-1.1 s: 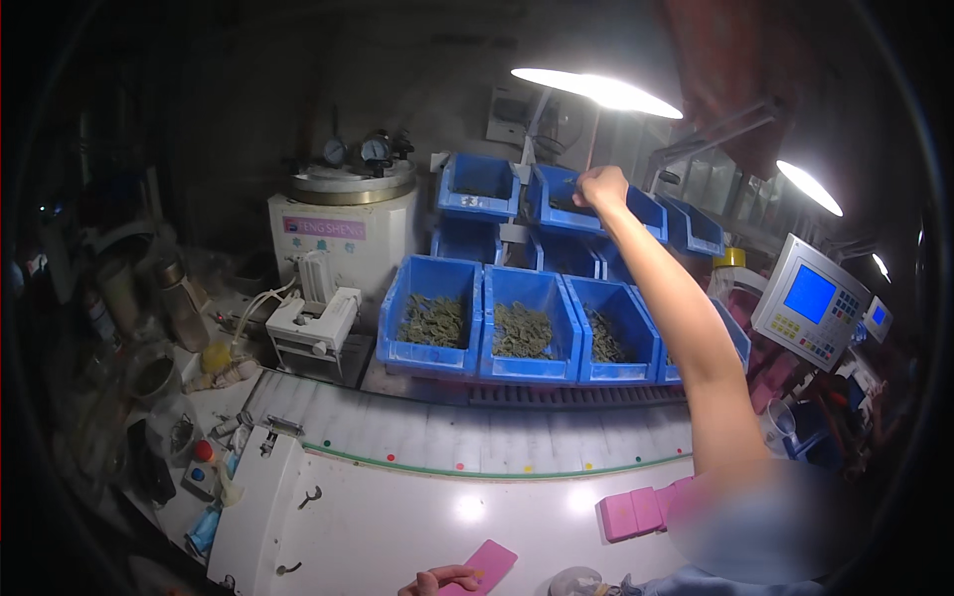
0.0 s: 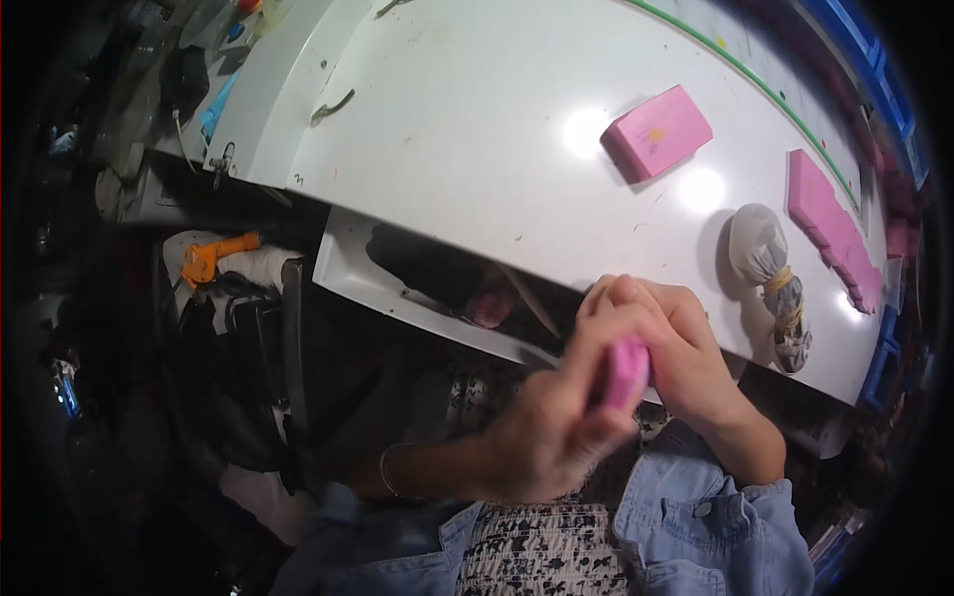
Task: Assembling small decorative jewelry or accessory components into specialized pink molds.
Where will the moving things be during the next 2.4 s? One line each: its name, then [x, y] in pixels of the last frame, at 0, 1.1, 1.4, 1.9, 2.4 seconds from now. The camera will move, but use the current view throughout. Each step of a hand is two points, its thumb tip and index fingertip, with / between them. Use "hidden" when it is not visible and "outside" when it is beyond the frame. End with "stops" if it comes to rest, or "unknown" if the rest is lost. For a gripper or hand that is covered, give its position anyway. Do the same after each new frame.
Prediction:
pink rubber mold with yellow cavity: [625, 372] [635, 289] [658, 283] [660, 274] [665, 269]
left hand: [624, 444]/[641, 311] [574, 226]/[636, 239] [608, 221]/[660, 241] [608, 229]/[655, 235] [617, 224]/[664, 231]
right hand: [620, 289]/[591, 338] [682, 328]/[708, 313] [700, 333]/[724, 312] [708, 319]/[713, 296] [702, 314]/[712, 297]

